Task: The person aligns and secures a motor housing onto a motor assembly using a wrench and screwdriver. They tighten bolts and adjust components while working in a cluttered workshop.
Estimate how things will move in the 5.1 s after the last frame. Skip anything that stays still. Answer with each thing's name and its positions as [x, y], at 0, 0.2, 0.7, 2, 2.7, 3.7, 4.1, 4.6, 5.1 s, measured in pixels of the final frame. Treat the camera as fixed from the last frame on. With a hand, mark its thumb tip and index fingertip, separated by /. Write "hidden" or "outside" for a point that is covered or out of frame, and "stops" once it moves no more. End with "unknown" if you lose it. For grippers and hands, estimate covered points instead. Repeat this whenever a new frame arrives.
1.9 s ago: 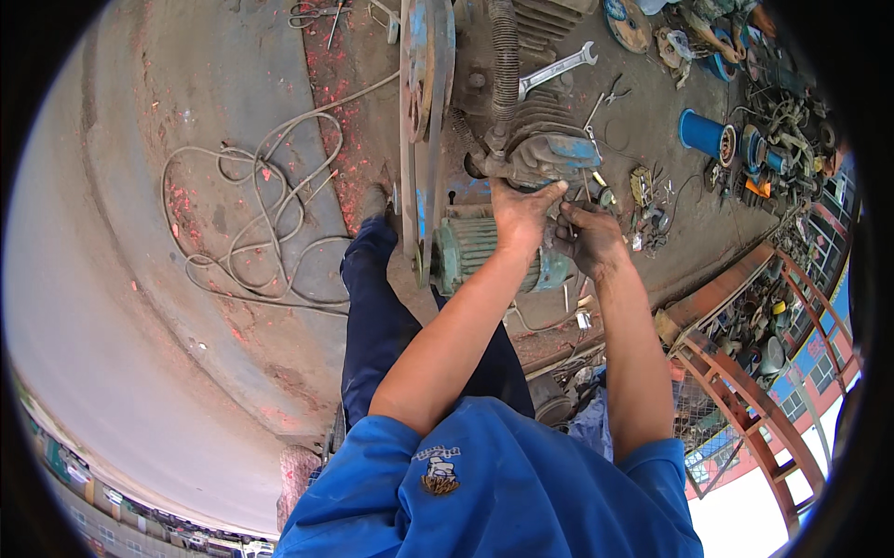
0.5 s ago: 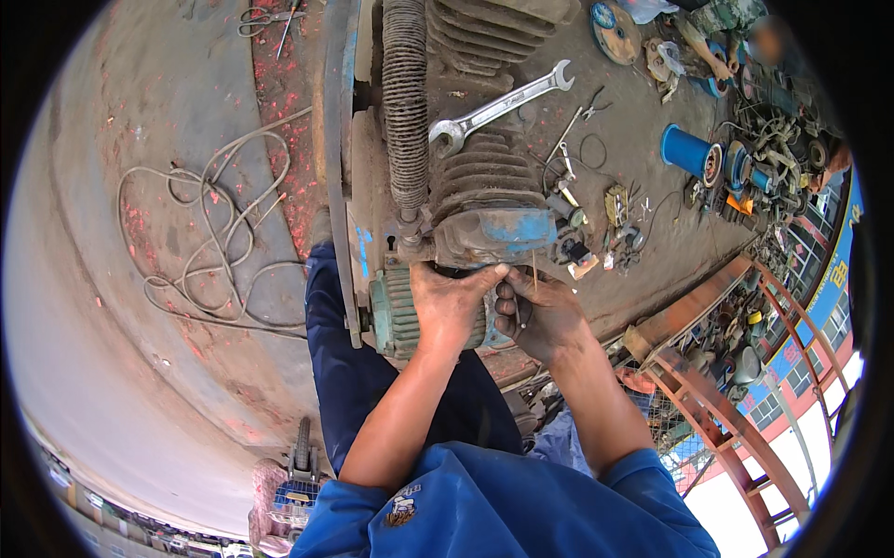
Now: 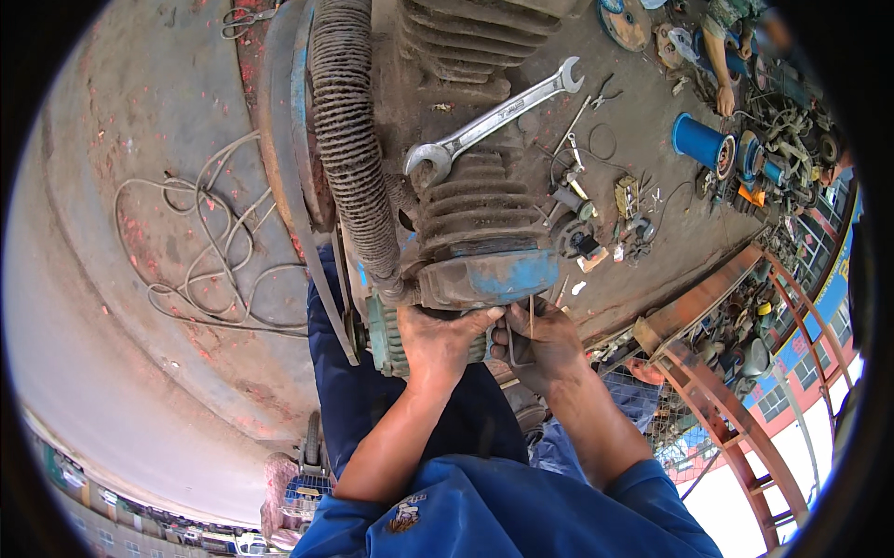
L-shaped metal hex key: [511, 349] [511, 350] [499, 341] [516, 351] [514, 355] [476, 355] [483, 345] [508, 332] [510, 331]
finned cylinder head with blue paint: [485, 280] [475, 282] [450, 256] [435, 311] [420, 328] [435, 324] [438, 274] [456, 241] [472, 248]
left hand: [499, 306]/[462, 273] [492, 306]/[449, 268] [455, 294]/[439, 263] [431, 299]/[432, 278] [458, 384]/[438, 323] [451, 336]/[418, 279] [453, 307]/[430, 254] [446, 272]/[459, 250] [470, 267]/[476, 242]
right hand: [514, 301]/[505, 301] [510, 310]/[501, 297] [502, 303]/[495, 309] [486, 330]/[494, 257] [479, 346]/[486, 276] [481, 368]/[474, 340] [481, 390]/[503, 354] [494, 360]/[500, 347] [493, 353]/[504, 346]

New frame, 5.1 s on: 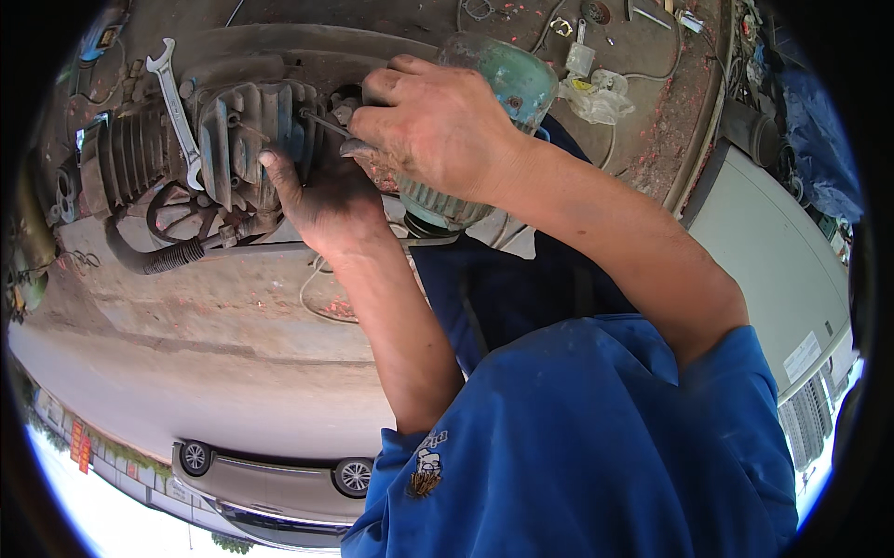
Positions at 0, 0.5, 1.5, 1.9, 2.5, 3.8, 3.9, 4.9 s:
L-shaped metal hex key: [331, 127] [324, 121] [334, 123] [327, 119] [349, 114] [313, 31] [307, 31] [303, 68]
left hand: [260, 156]/[282, 120] [257, 155]/[286, 117] [262, 150]/[282, 120] [272, 149]/[298, 113] [269, 147]/[285, 117] [257, 163]/[262, 136] [256, 162]/[262, 134] [255, 189]/[273, 154]
right hand: [355, 153]/[370, 130] [338, 131]/[368, 133] [365, 116]/[386, 119] [342, 131]/[352, 126] [371, 81]/[373, 109] [310, 99]/[312, 71] [306, 102]/[307, 72] [298, 142]/[292, 114]

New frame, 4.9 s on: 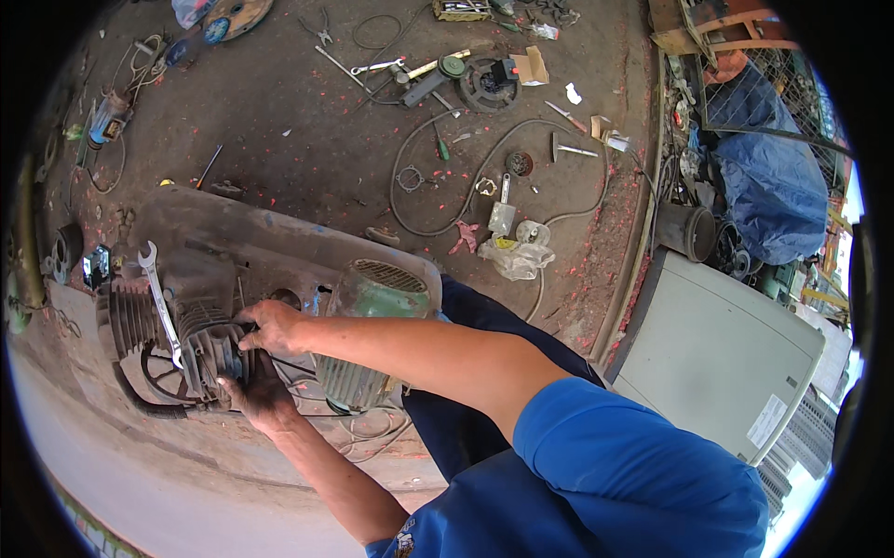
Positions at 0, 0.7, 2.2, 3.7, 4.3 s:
L-shaped metal hex key: [242, 293] [384, 331] [444, 335] [318, 373] [252, 399]
finned cylinder head with blue paint: [219, 360] [215, 358] [221, 350] [221, 332] [213, 357]
left hand: [216, 384]/[227, 353] [211, 376]/[211, 345] [225, 366]/[234, 345] [234, 344]/[234, 337] [219, 363]/[217, 352]
right hand: [240, 355]/[237, 326] [388, 368]/[377, 357] [446, 341]/[439, 327] [331, 385]/[314, 368] [270, 404]/[254, 393]

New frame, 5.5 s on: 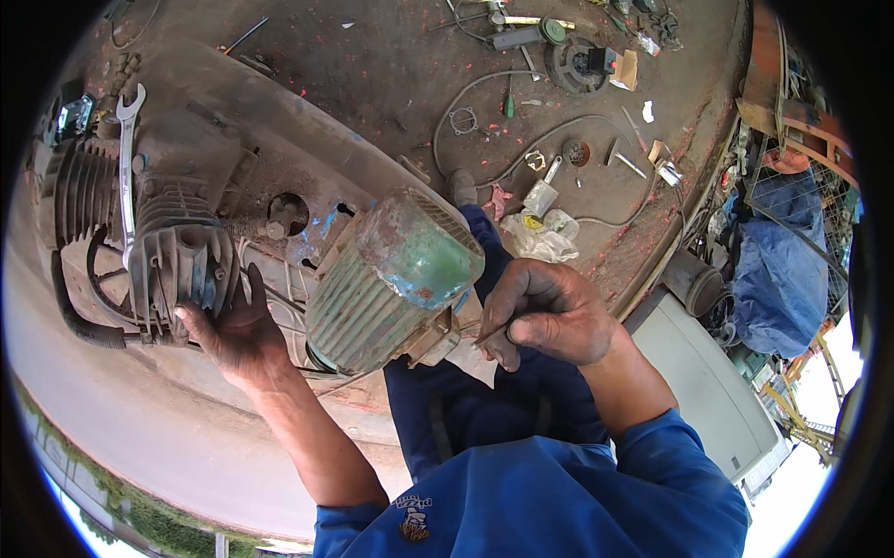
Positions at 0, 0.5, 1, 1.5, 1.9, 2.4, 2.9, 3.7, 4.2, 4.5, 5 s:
L-shaped metal hex key: [494, 332] [400, 128] [398, 128] [342, 123] [483, 99] [404, 289] [237, 340] [140, 313] [139, 308] [144, 309] [147, 313]
small dark bolt: hidden hidden hidden [351, 164] [470, 145] [468, 371] [283, 348] [178, 260] [184, 258] [186, 257] [203, 271]
finned cylinder head with blue paint: [184, 279] [183, 307] [183, 309] [184, 308] [184, 283] [189, 276] [183, 262] [170, 250] [171, 244] [176, 236] [181, 229]
left hand: [177, 313]/[185, 272] [169, 329]/[180, 269] [162, 306]/[173, 259] [174, 336]/[171, 304] [182, 322]/[175, 286] [189, 313]/[192, 277] [189, 291]/[193, 268] [207, 272]/[201, 266] [204, 268]/[201, 263] [206, 262]/[206, 253] [212, 258]/[214, 245]
right hand: [520, 324]/[491, 306] [408, 142]/[414, 134] [401, 132]/[406, 129] [362, 162]/[353, 149] [461, 180]/[449, 159] [462, 370]/[434, 340] [264, 395]/[241, 383] [179, 322]/[170, 330] [184, 325]/[169, 318] [191, 327]/[170, 319] [193, 330]/[174, 330]

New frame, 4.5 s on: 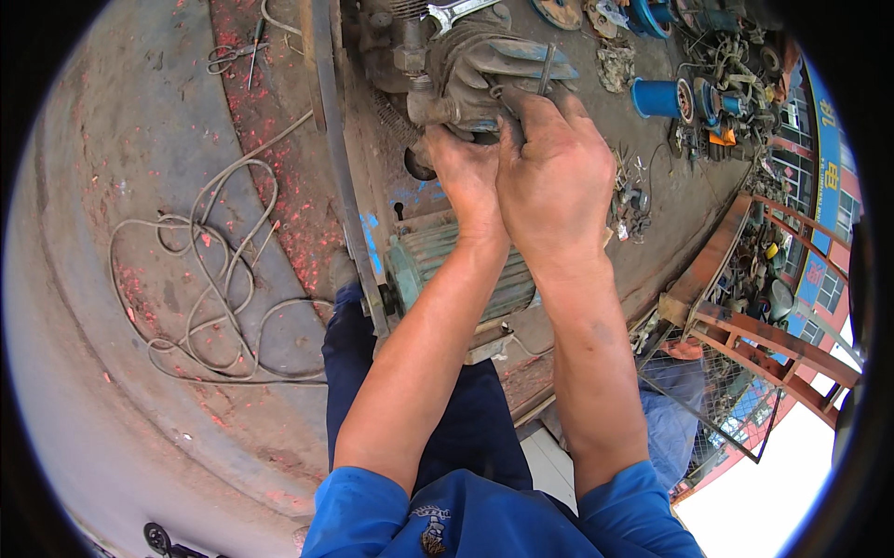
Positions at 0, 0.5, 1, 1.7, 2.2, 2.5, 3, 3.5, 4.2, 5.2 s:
L-shaped metal hex key: [545, 73] [522, 69] [553, 53] [556, 166] [531, 126] [527, 123] [546, 160] [546, 155] [533, 147] [521, 163]
small dark bolt: [497, 92] [493, 115] [493, 100] [494, 108] [494, 114] [494, 114] hidden hidden hidden hidden
finned cylinder head with blue paint: [511, 77] [509, 78] [511, 82] [502, 85] [508, 95] [509, 99] [521, 102] [524, 101] [524, 108] [498, 98]
left hand: [515, 116]/[465, 107] [516, 120]/[474, 111] [518, 116]/[470, 111] [528, 121]/[482, 111] [524, 131]/[511, 133] [526, 128]/[516, 137] [507, 135]/[515, 115] [530, 132]/[505, 103] [532, 140]/[511, 118] [517, 131]/[489, 123]
right hand: [507, 127]/[511, 100] [503, 131]/[501, 106] [499, 107]/[530, 104] [529, 191]/[557, 145] [528, 157]/[540, 141] [529, 157]/[540, 142] [540, 138]/[531, 143] [532, 127]/[525, 137] [542, 122]/[531, 135] [524, 149]/[509, 147]

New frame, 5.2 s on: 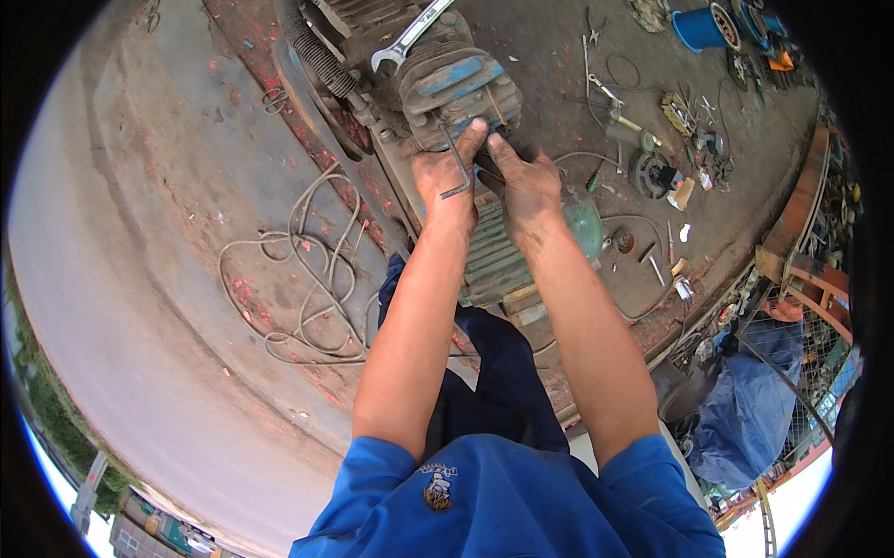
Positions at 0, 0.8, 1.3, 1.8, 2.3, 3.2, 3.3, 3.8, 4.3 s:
screwdriver with dark green and orange handle: [296, 80] [296, 80] [296, 80] [273, 110] [252, 287] [459, 282] [463, 281] [494, 270] [493, 253]
finned cylinder head with blue paint: [462, 99] hidden hidden [566, 142] [485, 110] [446, 125] [445, 126] [463, 107] [465, 97]
left hand: [482, 124]/[467, 121] [293, 177]/[293, 175] [307, 102]/[301, 105] [290, 127]/[291, 128] [277, 263]/[291, 268] [461, 238]/[452, 211] [461, 234]/[459, 211] [488, 226]/[489, 208] [493, 226]/[490, 195]
right hand: [496, 136]/[493, 134] [507, 159]/[503, 153] [523, 176]/[520, 176] [534, 187]/[528, 185] [503, 137]/[490, 132] [477, 124]/[464, 140] [480, 124]/[463, 138] [477, 127]/[474, 119] [486, 129]/[474, 134]

